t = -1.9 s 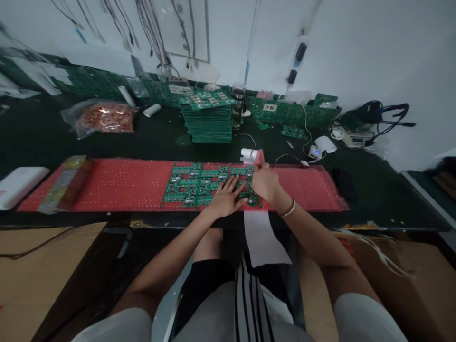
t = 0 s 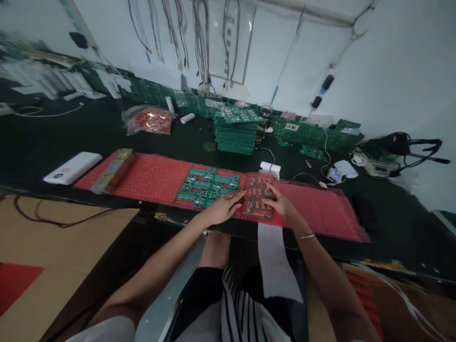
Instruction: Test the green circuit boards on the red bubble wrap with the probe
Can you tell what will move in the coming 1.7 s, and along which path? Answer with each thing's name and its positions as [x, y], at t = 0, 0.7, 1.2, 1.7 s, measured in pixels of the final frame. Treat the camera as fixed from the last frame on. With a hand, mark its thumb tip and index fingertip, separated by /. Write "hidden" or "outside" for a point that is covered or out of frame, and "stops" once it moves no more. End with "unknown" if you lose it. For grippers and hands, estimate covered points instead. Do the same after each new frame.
red bubble wrap sheet: [160, 181] [155, 179] [144, 183] [163, 188]
green circuit board: [259, 196] [246, 190] hidden hidden
left hand: [241, 206]/[247, 193] [230, 197]/[231, 182] [206, 198]/[209, 186] [129, 172]/[118, 164]
right hand: [263, 199]/[264, 182] [238, 190]/[242, 183] [218, 187]/[224, 178] [225, 189]/[232, 178]

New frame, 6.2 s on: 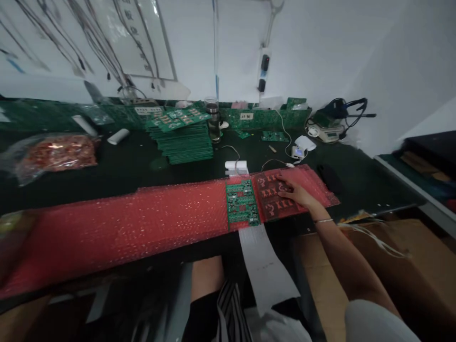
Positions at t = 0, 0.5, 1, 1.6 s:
red bubble wrap sheet: [153, 223] [151, 223] [145, 226] [119, 237]
green circuit board: [278, 193] [281, 192] [243, 200] [239, 201]
right hand: [278, 193]/[276, 177] [282, 189]/[277, 174] [233, 204]/[230, 191] [235, 192]/[233, 179]

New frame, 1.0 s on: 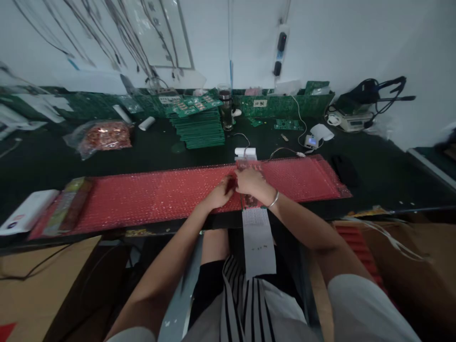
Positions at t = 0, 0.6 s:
red bubble wrap sheet: [164, 195] [145, 200]
left hand: [236, 187]/[237, 175] [232, 202]/[235, 193]
right hand: [238, 185]/[236, 174] [239, 174]/[239, 162]

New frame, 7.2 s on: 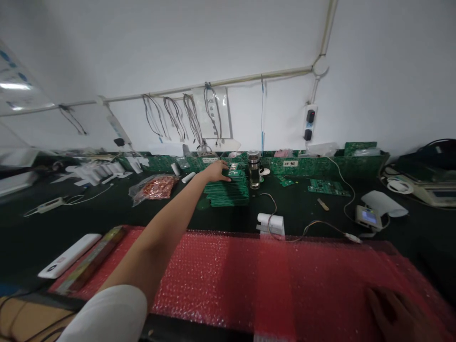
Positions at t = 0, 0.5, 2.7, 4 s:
left hand: [229, 180]/[229, 171] [229, 181]/[228, 172] [252, 304]/[255, 287] [241, 263]/[243, 260]
right hand: [385, 314]/[366, 294] [391, 316]/[366, 294] [228, 291]/[215, 266] [352, 299]/[357, 285]

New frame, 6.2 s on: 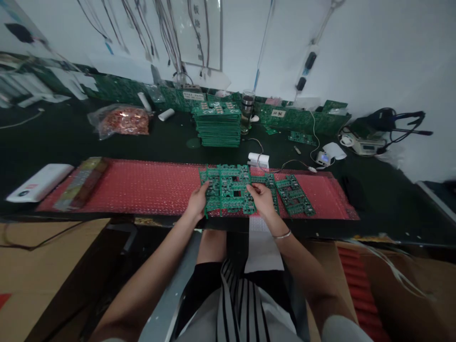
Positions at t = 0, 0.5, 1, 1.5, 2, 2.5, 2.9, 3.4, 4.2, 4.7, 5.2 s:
green circuit board: [294, 196] [294, 196] [294, 196] [294, 196] [294, 196] [293, 193] [283, 178] stops
green circuit board: [264, 192] [264, 192] [264, 192] [264, 192] [266, 193] [261, 177] stops
green circuit board: [212, 188] [207, 190] [202, 192] [201, 191] [210, 184] stops
green circuit board: hidden hidden [167, 192] [166, 192] [177, 185] stops
small metal blade tool: [297, 150] [297, 150] [297, 150] [297, 150] [297, 150] [297, 150] hidden hidden [300, 191] [293, 173] [272, 200]
white label strip: [264, 244] [264, 244] [264, 244] [264, 244] [264, 244] [264, 244] [264, 244] [264, 244] [264, 244] [264, 244] [273, 236]
right hand: [247, 184]/[248, 186] [222, 191]/[228, 192] [211, 191]/[219, 190] [213, 201]/[223, 184] [243, 200]/[254, 186] [272, 199]/[282, 187] [294, 150]/[295, 151] unknown

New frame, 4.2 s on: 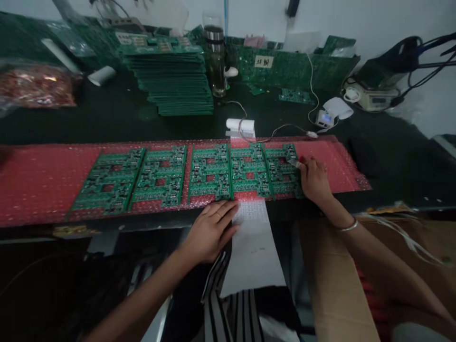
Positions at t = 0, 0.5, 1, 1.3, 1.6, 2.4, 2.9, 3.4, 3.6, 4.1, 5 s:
small metal blade tool: [296, 163] [286, 141] [259, 180] [253, 182] [252, 181] [251, 180] [251, 183] [252, 189] [253, 192] [254, 200] [256, 214]
white label strip: [254, 247] [254, 247] [252, 224] [250, 230] [248, 230] [248, 230] [249, 236] [249, 238] [248, 238] [247, 238] [247, 242]
left hand: [236, 227]/[242, 207] [246, 209]/[243, 186] [251, 209]/[246, 185] [252, 209]/[246, 185] [251, 208]/[247, 184] [252, 210]/[247, 183] [252, 215]/[247, 184] [252, 216]/[248, 185] stops
right hand: [302, 166]/[300, 159] [292, 141]/[291, 140] [265, 183]/[259, 176] [256, 185]/[251, 179] [255, 182]/[250, 176] [252, 182]/[248, 176] [252, 186]/[249, 181] [254, 193]/[250, 187] [255, 197]/[250, 191] [256, 207]/[251, 199] [257, 222]/[252, 212]

